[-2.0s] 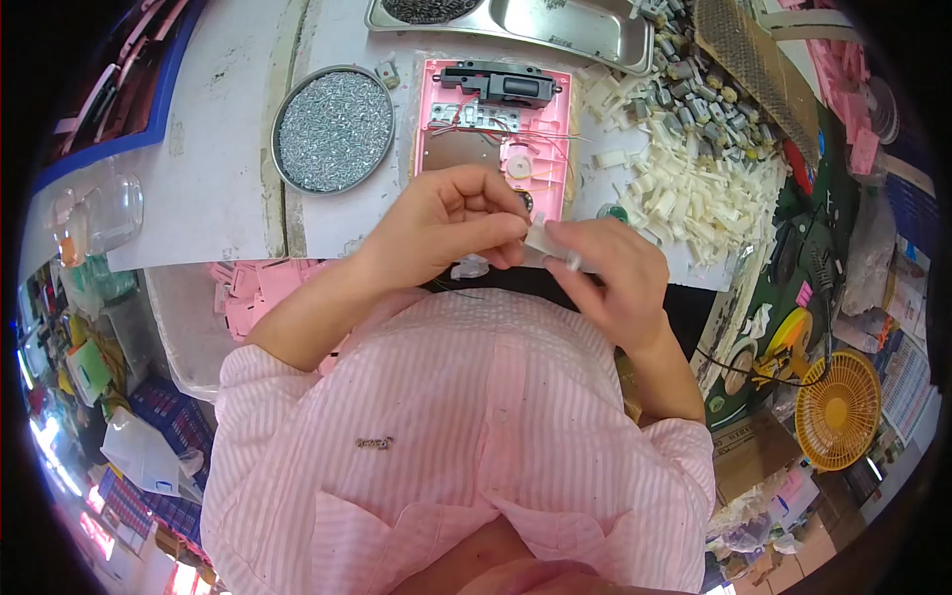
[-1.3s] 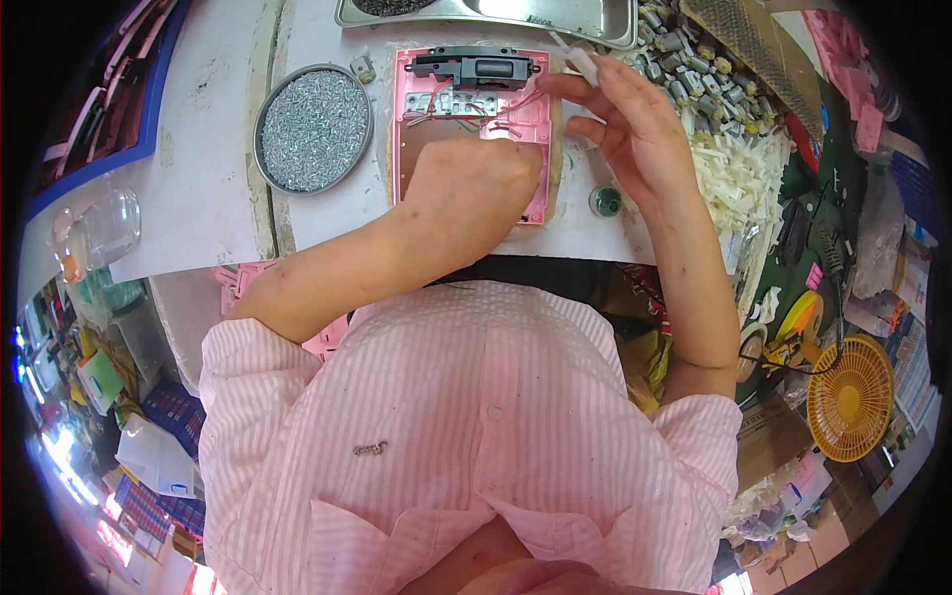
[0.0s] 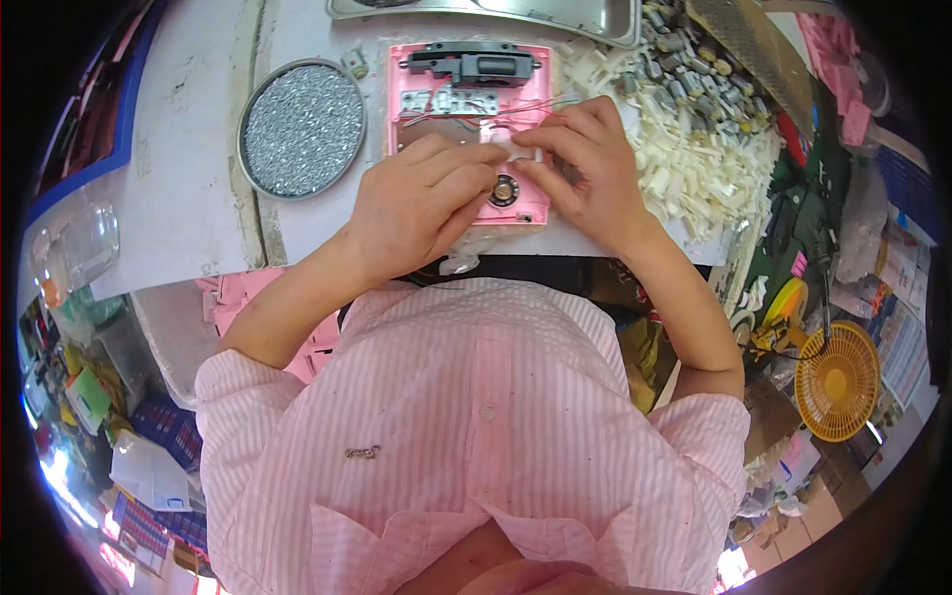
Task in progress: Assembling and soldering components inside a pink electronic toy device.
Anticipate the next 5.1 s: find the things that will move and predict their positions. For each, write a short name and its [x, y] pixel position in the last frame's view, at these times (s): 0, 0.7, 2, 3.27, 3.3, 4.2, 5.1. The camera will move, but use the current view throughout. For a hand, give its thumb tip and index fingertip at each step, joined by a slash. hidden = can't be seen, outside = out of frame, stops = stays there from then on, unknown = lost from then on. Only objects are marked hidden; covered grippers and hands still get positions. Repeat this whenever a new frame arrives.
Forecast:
small silver motor: hidden [604, 108] [707, 231] [584, 210] [583, 210] [573, 245] [585, 160]
small white gear: hidden hidden hidden [569, 231] [568, 231] [549, 233] hidden
thin red and green wires: [513, 110] [545, 107] hidden [518, 111] [518, 111] [518, 111] [456, 101]
left hand: [482, 194]/[493, 176] [543, 162]/[544, 124] [698, 17]/[686, 3] [550, 232]/[555, 191] [550, 231]/[555, 190] [534, 241]/[534, 229] [459, 118]/[456, 104]
right hand: [523, 166]/[522, 138] [592, 125]/[603, 103] [713, 252]/[713, 217] [580, 244]/[583, 181] [579, 244]/[581, 180] [551, 254]/[569, 223] [595, 184]/[604, 149]

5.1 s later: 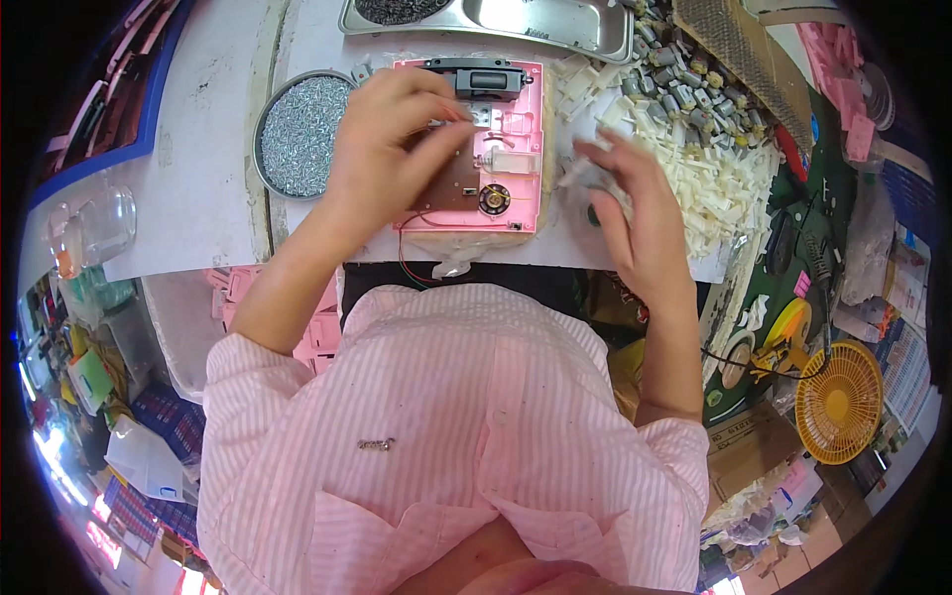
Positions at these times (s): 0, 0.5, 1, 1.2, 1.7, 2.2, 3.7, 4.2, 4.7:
small silver motor: [577, 173] [528, 123] [520, 126] [521, 126] stops
black soldering iron: [826, 271] [826, 271] [826, 271] [826, 271] [826, 271] [826, 271] [630, 220] [615, 215] [622, 217]
thin red and green wires: [455, 113] [451, 105] [478, 98] [497, 127] [495, 138] [498, 158] [503, 128] stops
left hand: [458, 130]/[455, 116] [462, 117]/[452, 107] [472, 115]/[468, 92] [484, 153]/[478, 116] [481, 151]/[483, 132] [466, 135]/[476, 92] [513, 135]/[508, 118] stops
right hand: [585, 195]/[594, 162] [533, 135]/[535, 111] [490, 130]/[492, 115] [507, 136]/[508, 123] [514, 146]/[512, 133] [519, 176]/[520, 163] [609, 224]/[637, 210] [593, 217]/[621, 203] [598, 215]/[628, 202]

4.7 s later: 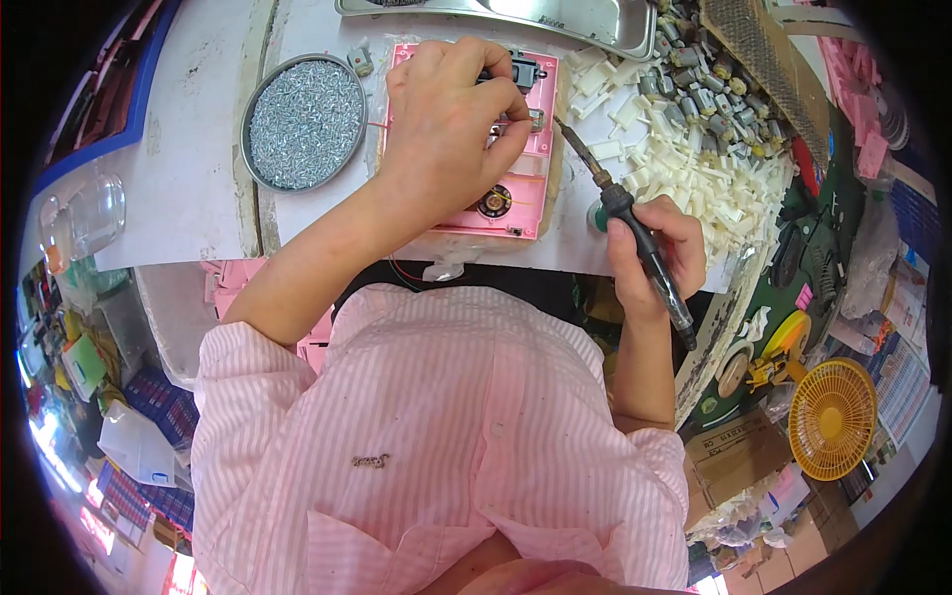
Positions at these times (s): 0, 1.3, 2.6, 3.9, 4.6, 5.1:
black soldering iron: [635, 232] [614, 217] [592, 131] [561, 182] [526, 174] [550, 175]
thin red and green wires: [509, 123] hidden [495, 110] [489, 91] stops
left hand: [516, 126]/[512, 113] [522, 119]/[514, 113] [490, 110]/[486, 105] [473, 99]/[455, 99] stops
right hand: [605, 220]/[638, 209] [588, 208]/[620, 196] [571, 158]/[610, 93] [597, 173]/[620, 148] [567, 172]/[576, 145] [585, 175]/[593, 146]

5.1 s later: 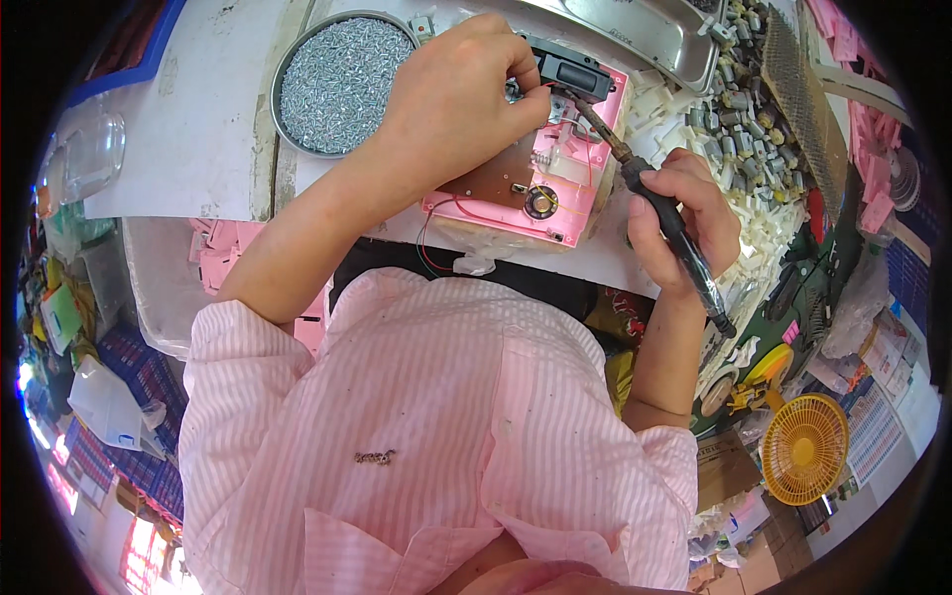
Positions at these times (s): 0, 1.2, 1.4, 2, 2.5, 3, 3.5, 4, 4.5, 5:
black soldering iron: [659, 207] [653, 194] [661, 201] [691, 237] [651, 196] [653, 192] [652, 193] [676, 223] [704, 249] [708, 256]
left hand: [536, 96]/[516, 88] [540, 92]/[520, 84] [542, 92]/[522, 84] [538, 90]/[521, 81] [535, 92]/[517, 82] [540, 94]/[520, 86] [542, 92]/[521, 85] [539, 94]/[521, 81] [572, 146]/[601, 134] [587, 126]/[590, 109]
right hand: [635, 195]/[651, 171] [622, 182]/[635, 158] [630, 190]/[646, 169] [667, 223]/[690, 207] [620, 187]/[636, 162] [620, 185]/[636, 159] [620, 185]/[635, 162] [649, 210]/[667, 190] [681, 234]/[706, 219] [685, 240]/[708, 226]

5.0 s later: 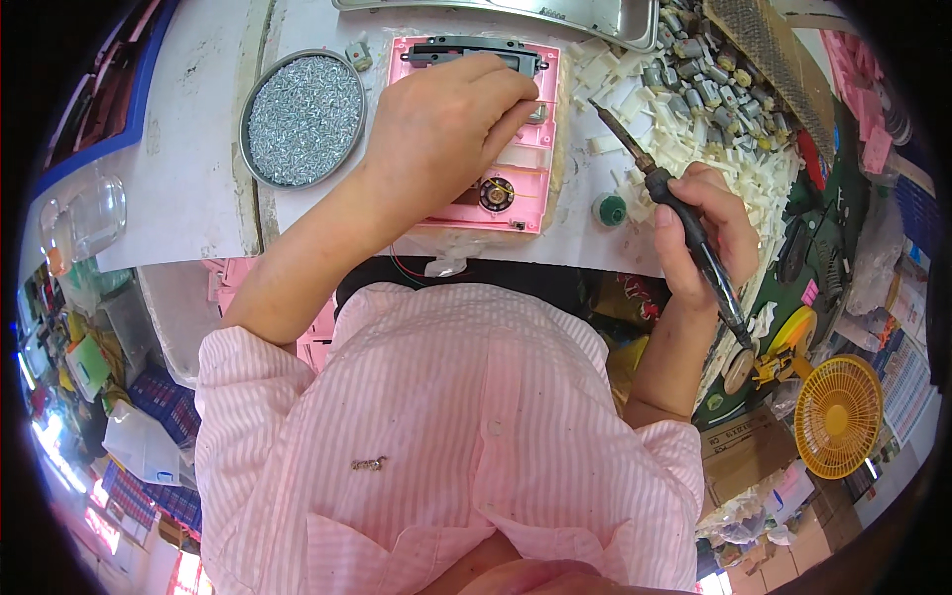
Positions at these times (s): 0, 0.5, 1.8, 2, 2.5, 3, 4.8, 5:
black soldering iron: [683, 217] [650, 208] [639, 206] [647, 209] [668, 220] [694, 252] [629, 275] [639, 272]
left hand: [527, 109]/[525, 91] [519, 110]/[517, 99] [526, 112]/[511, 105] [523, 109]/[516, 100] [535, 116]/[525, 98] [522, 183]/[520, 170] [487, 181]/[499, 170] [485, 188]/[503, 175]
right hand: [656, 205]/[676, 184] [621, 198]/[637, 175] [617, 199]/[634, 175] [629, 202]/[643, 177] [644, 206]/[663, 185] [665, 220]/[686, 200] [619, 260]/[630, 235] [629, 258]/[642, 234]

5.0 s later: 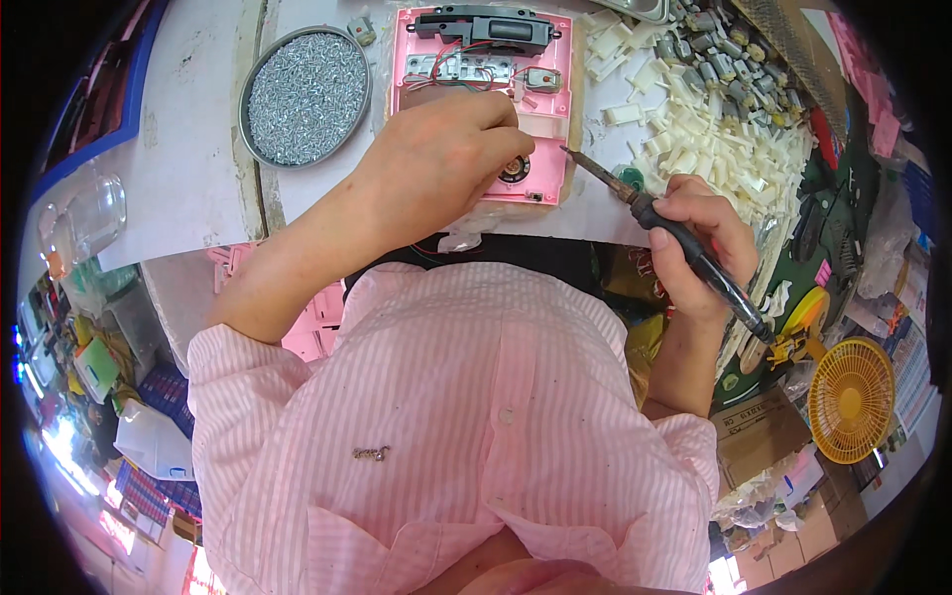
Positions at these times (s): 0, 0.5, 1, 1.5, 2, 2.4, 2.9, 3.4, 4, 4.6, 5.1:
black soldering iron: [678, 235] [650, 248] [651, 246] [832, 383] [852, 269] stops
left hand: [497, 160]/[517, 146] [501, 167]/[516, 152] [501, 173]/[513, 159] [480, 160]/[510, 148] [498, 150]/[507, 134] [489, 164]/[520, 139] [473, 90]/[474, 75] [478, 91]/[477, 80] [473, 58]/[456, 41] [511, 115]/[548, 80] [494, 115]/[544, 79]
right hand: [649, 230]/[662, 206] [620, 244]/[625, 218] [621, 237]/[627, 213] [838, 366]/[841, 365] [826, 287]/[820, 264] [528, 179]/[537, 142] [550, 85]/[576, 83] [557, 84]/[577, 82] [567, 88]/[580, 94] [568, 84]/[574, 87] [558, 91]/[571, 95]

